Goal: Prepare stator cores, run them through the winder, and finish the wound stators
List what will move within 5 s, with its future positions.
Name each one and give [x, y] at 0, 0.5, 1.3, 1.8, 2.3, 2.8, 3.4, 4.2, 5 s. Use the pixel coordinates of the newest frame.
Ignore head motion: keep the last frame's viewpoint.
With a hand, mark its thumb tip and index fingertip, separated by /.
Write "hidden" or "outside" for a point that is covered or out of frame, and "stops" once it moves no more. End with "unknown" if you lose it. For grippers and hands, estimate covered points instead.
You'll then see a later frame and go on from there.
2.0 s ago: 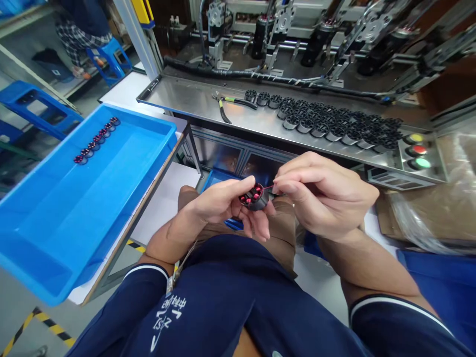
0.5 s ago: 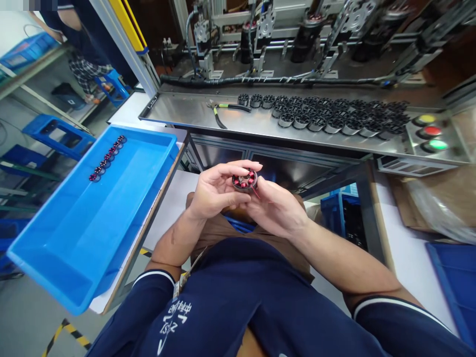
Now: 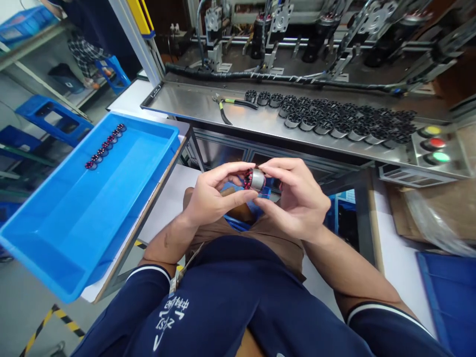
wound stator with red copper wire: [255, 179] [250, 181] [234, 196] [207, 189] [177, 172] [184, 172] [227, 169] [227, 173] [227, 181]
green and black wire cutters: [227, 105] [227, 105] [227, 105] [227, 105] [224, 106] [237, 102] [256, 201] [250, 202] [249, 204]
left hand: [257, 196]/[256, 166] [257, 202]/[254, 168] [242, 204]/[248, 190] [214, 198]/[214, 180] [178, 169]/[177, 159] [186, 170]/[185, 158] [234, 180]/[228, 155] [235, 182]/[230, 162] [231, 183]/[232, 173]
right hand: [251, 196]/[260, 170] [257, 188]/[258, 194] unknown

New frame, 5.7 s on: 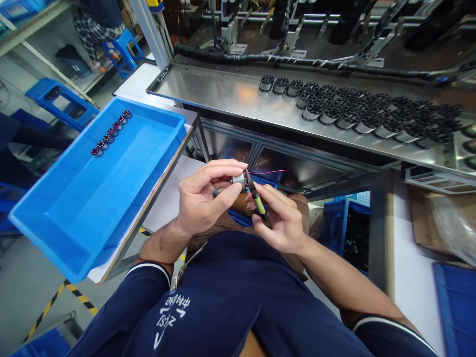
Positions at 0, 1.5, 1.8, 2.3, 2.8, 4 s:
wound stator with red copper wire: [239, 181] [233, 177] [234, 177] [231, 176] [229, 173] [155, 174]
green and black wire cutters: [257, 199] [260, 204] [260, 203] [260, 202] [275, 198] [254, 162]
left hand: [242, 186]/[247, 173] [229, 185]/[229, 165] [229, 185]/[230, 163] [227, 183]/[225, 160] [229, 180]/[236, 170] [150, 185]/[147, 155]
right hand: [253, 212]/[246, 182] [263, 236]/[250, 198] [260, 232]/[247, 198] [259, 224]/[245, 197] [267, 220]/[260, 196] [250, 181]/[243, 161]

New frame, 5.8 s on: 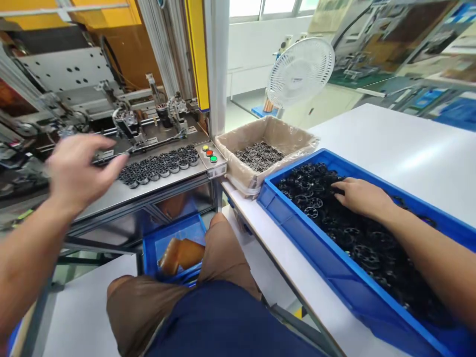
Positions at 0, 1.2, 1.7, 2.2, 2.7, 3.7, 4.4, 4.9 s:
silver steel stator core: hidden hidden [276, 210] [291, 231] [291, 226] [288, 230] [286, 230] [255, 226]
black plastic end cap: hidden hidden [302, 206] [302, 234] [301, 230] [297, 233] [293, 234] [247, 229]
right hand: [335, 192]/[333, 187] [340, 189]/[341, 194] [305, 206]/[304, 204] [306, 230]/[300, 226] [300, 234]/[304, 226] [292, 240]/[296, 228] [297, 226]/[298, 211] [328, 206]/[327, 207]

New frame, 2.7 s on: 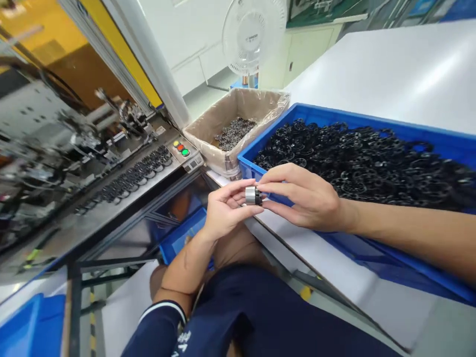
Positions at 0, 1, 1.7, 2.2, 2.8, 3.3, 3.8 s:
silver steel stator core: [251, 195] [250, 200] [253, 201] [226, 206] [249, 200] [246, 203] [246, 205]
black plastic end cap: [259, 196] [258, 201] [260, 202] [220, 211] [242, 201] [240, 204] [240, 205]
left hand: [266, 214]/[254, 183] [263, 219]/[256, 186] [257, 210]/[257, 187] [243, 212]/[239, 188] [265, 220]/[255, 185] [265, 221]/[254, 187] [265, 222]/[256, 190]
right hand: [262, 201]/[257, 191] [257, 209]/[253, 196] [263, 194]/[263, 178] [303, 163]/[306, 164] [258, 205]/[255, 206] [259, 204]/[250, 199] [257, 208]/[252, 201]

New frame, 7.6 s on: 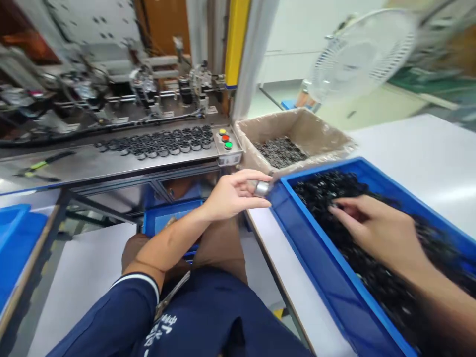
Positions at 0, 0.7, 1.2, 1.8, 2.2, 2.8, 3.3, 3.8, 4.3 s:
silver steel stator core: [262, 188] [311, 238] [304, 237] [297, 236] [280, 211] [281, 218] [292, 226] [302, 237] [302, 238]
black plastic end cap: [334, 205] [320, 243] [312, 242] [305, 243] [275, 214] [273, 217] [285, 223] [294, 233] [294, 235]
black plastic end cap: hidden hidden hidden hidden hidden hidden [320, 239] [312, 242] [310, 242]
left hand: [276, 209]/[275, 182] [321, 270]/[323, 228] [319, 265]/[315, 226] [309, 256]/[313, 227] [287, 221]/[289, 207] [290, 233]/[299, 205] [305, 252]/[312, 215] [316, 264]/[321, 227] [317, 270]/[321, 231]
right hand: [333, 208]/[333, 209] [308, 248]/[318, 254] [309, 243]/[315, 237] [311, 246]/[311, 229] [340, 205]/[331, 197] [333, 213]/[337, 212] [323, 234]/[315, 229] [309, 248]/[317, 234] [308, 248]/[313, 241]

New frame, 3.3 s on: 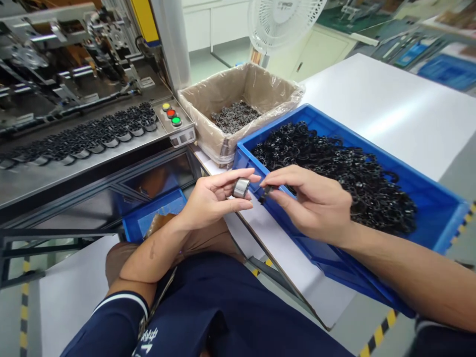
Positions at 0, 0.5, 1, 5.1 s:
silver steel stator core: [241, 188] [250, 197] [249, 197] hidden
black plastic end cap: [234, 187] [243, 195] [242, 197] hidden
black plastic end cap: [266, 192] [259, 198] [258, 199] hidden
left hand: [255, 209]/[257, 171] [266, 218]/[264, 181] [266, 223]/[265, 184] [232, 95]/[230, 96]
right hand: [268, 187]/[259, 185] [260, 204]/[258, 189] [259, 205]/[258, 197] [287, 173]/[290, 177]

